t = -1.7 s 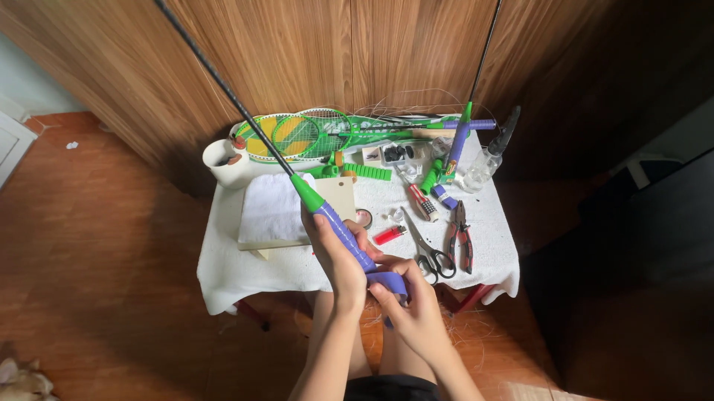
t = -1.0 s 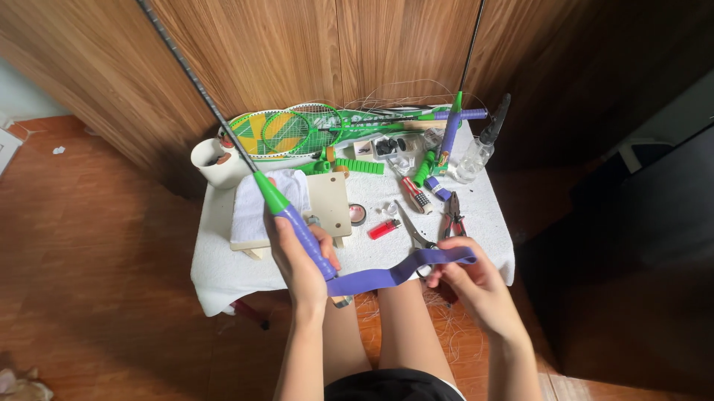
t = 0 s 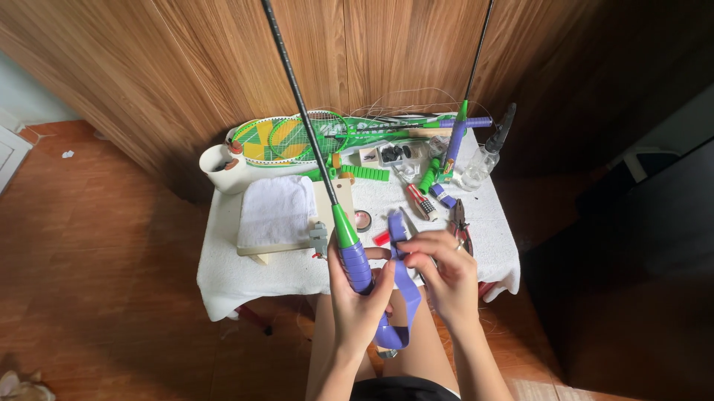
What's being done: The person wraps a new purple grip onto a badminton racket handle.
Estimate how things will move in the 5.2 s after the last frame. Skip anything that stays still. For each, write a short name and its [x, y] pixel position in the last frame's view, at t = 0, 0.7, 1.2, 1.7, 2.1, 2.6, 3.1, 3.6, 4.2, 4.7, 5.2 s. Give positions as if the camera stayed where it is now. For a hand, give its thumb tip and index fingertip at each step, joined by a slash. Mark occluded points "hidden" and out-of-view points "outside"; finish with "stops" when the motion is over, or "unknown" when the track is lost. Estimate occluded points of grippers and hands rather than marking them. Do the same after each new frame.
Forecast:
green and black badminton racket: [344, 226] [352, 230] [305, 208] [300, 148] [333, 154] [330, 169] [325, 185] [300, 192] [288, 216] [299, 182] [292, 201]
purple grip tape strip: [405, 284] [403, 284] [417, 299] [369, 254] [402, 261] [422, 246] [436, 245] [422, 257] [409, 253] [413, 254] [403, 255]
left hand: [393, 266]/[351, 226] [394, 268]/[355, 222] [354, 244]/[316, 210] [348, 179]/[301, 148] [378, 187]/[338, 152] [383, 208]/[338, 157] [366, 210]/[347, 161] [323, 191]/[332, 195] [312, 214]/[320, 228] [320, 180]/[325, 189] [311, 200]/[323, 213]
right hand: [409, 258]/[404, 244] [432, 238]/[424, 238] [533, 275]/[521, 269] [437, 335]/[422, 326] [399, 284]/[385, 254] [408, 258]/[401, 251] [418, 259]/[413, 245] [427, 258]/[416, 251] [410, 257]/[395, 247] [407, 262]/[404, 252] [411, 260]/[401, 259]

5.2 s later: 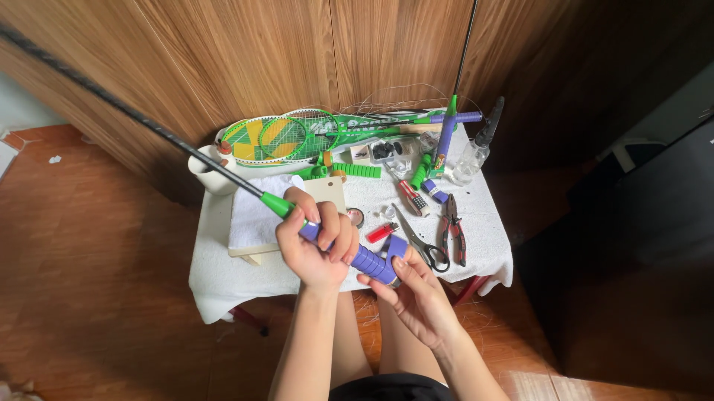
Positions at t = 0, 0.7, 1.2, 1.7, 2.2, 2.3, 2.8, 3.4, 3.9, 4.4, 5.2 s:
green and black badminton racket: [277, 205] [283, 198] [293, 191] [284, 208] [267, 210] [265, 210] [259, 232] [249, 212] [254, 205] [273, 199] [276, 192]
purple grip tape strip: [393, 254] [387, 250] [398, 242] [408, 244] [395, 250] [396, 247] [389, 252] [369, 256] [386, 251] [385, 263] [380, 275]
left hand: [295, 203]/[309, 215] [315, 210]/[332, 218] [320, 211]/[339, 221] [316, 205]/[301, 190] [296, 200]/[290, 197] [294, 201]/[290, 198] [291, 225]/[289, 212] [295, 218]/[313, 221] [307, 218]/[317, 224] [323, 225]/[333, 227] [301, 198]/[309, 202]
right hand: [400, 259]/[390, 258] [383, 260]/[383, 251] [394, 253]/[390, 251] [388, 265]/[393, 254] [400, 253]/[402, 260] [398, 255]/[402, 264] [393, 263]/[390, 268] [359, 273]/[367, 268] [373, 261]/[374, 258] [384, 262]/[375, 260] [383, 266]/[388, 271]

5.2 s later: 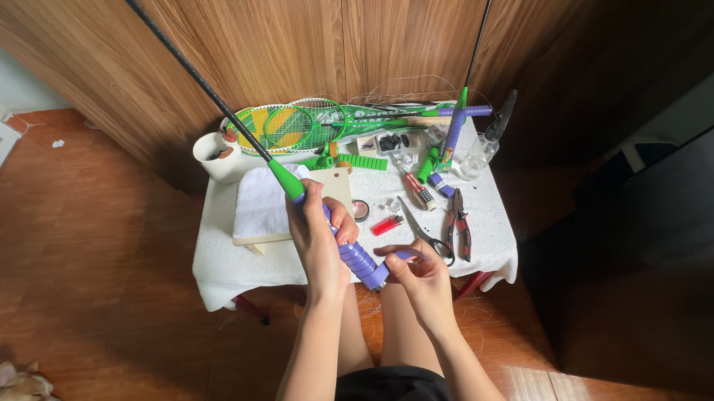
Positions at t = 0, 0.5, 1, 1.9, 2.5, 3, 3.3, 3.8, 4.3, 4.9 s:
green and black badminton racket: [286, 179] [276, 183] [267, 179] [264, 190] [267, 173] [269, 162] [255, 188] [243, 187] [251, 176] [306, 177]
purple grip tape strip: [386, 267] [403, 254] [399, 268] [387, 281] [378, 265] [381, 271] [390, 281] [388, 278] [409, 287] [387, 287]
left hand: [310, 186]/[318, 191] [298, 194]/[315, 189] [288, 178]/[296, 184] [279, 193]/[295, 199] [287, 170]/[292, 168] [288, 165]/[298, 162] [263, 191]/[274, 180] [261, 184]/[276, 180] [269, 174]/[281, 174] [322, 179]/[332, 179]
right hand: [390, 259]/[395, 263] [395, 259]/[387, 261] [387, 269]/[396, 268] [395, 268]/[400, 274] [386, 279]/[393, 275] [394, 274]/[400, 272] [391, 303]/[440, 266] [381, 305]/[394, 298] [454, 339]/[459, 311] [389, 277]/[383, 237]

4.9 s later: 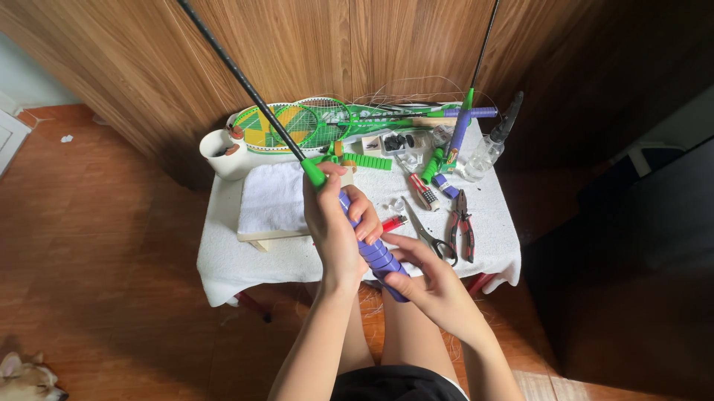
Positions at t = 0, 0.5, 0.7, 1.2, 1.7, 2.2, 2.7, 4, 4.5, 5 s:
green and black badminton racket: [314, 173] [276, 165] [294, 164] [320, 170] [331, 178] [333, 187] [322, 173] [328, 189] [343, 185] [330, 186]
purple grip tape strip: [393, 283] [393, 280] [387, 281] [398, 264] [417, 266] [406, 295] [400, 271] [401, 278] [407, 288] [395, 281]
left hand: [329, 174]/[339, 175] [296, 163]/[306, 164] [311, 166]/[322, 166] [338, 176]/[346, 174] [350, 183]/[359, 181] [344, 192]/[361, 188] [334, 171]/[346, 176] [314, 173]/[346, 185] [322, 159]/[374, 153] [312, 170]/[343, 182]
right hand: [395, 273]/[389, 234] [445, 366]/[428, 325] [442, 313]/[429, 280] [388, 277]/[402, 261] [402, 259]/[412, 268] [395, 275]/[397, 270] [391, 269]/[404, 274] [397, 267]/[404, 275] [394, 269]/[393, 269] [401, 270]/[410, 281]

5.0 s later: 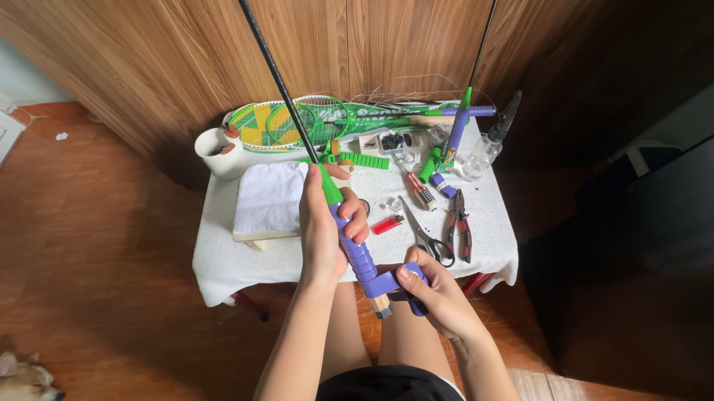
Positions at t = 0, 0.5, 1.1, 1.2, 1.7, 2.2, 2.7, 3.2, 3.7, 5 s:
green and black badminton racket: [328, 185] [332, 202] [337, 177] [338, 175] [350, 178] [351, 161] [312, 157] [343, 163] [340, 170] [300, 190]
purple grip tape strip: [393, 281] [396, 301] [387, 288] [388, 285] [386, 306] [387, 274] [352, 277] [383, 290] [403, 283] [396, 274]
left hand: [309, 169]/[341, 181] [309, 180]/[350, 188] [321, 172]/[357, 194] [320, 172]/[357, 193] [327, 171]/[371, 195] [347, 193]/[372, 181] [308, 191]/[341, 177] [338, 198]/[370, 189] [336, 205]/[370, 191] [283, 181]/[314, 206]
right hand: [399, 269]/[408, 280] [395, 281]/[377, 280] [395, 275]/[405, 284] [401, 269]/[406, 281] [398, 280]/[376, 277] [381, 278]/[394, 268] [509, 247]/[515, 239] [387, 288]/[380, 262] [396, 269]/[402, 276] [391, 269]/[393, 270]

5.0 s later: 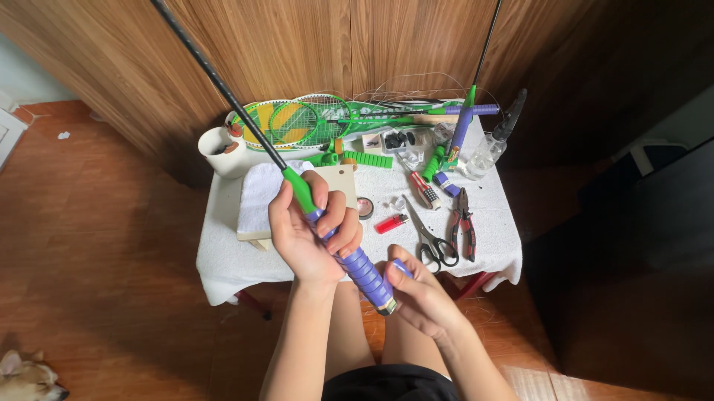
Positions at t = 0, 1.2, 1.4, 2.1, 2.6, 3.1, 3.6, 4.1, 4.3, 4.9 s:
green and black badminton racket: [299, 189] [310, 186] [309, 191] [294, 162] [295, 162] [304, 175] [271, 193] [276, 191] [278, 192] [291, 191]
purple grip tape strip: [396, 273] [399, 278] [398, 282] [393, 275] [371, 275] [383, 268] [403, 251] [402, 260] stops
left hand: [282, 181]/[314, 205] [288, 175]/[330, 204] [289, 179]/[332, 212] [304, 206]/[342, 190] [306, 203]/[345, 195] [317, 215]/[352, 203] [295, 228]/[342, 207] [291, 198]/[311, 190] [290, 204]/[312, 198] [295, 206]/[324, 200]
right hand: [391, 268]/[393, 269] [391, 276]/[384, 270] [396, 283]/[388, 284] [385, 286]/[410, 276] [436, 261]/[425, 255] [393, 272]/[371, 269] [391, 264]/[382, 252] [380, 273]/[384, 263] [393, 264]/[391, 256] [396, 269]/[383, 267]

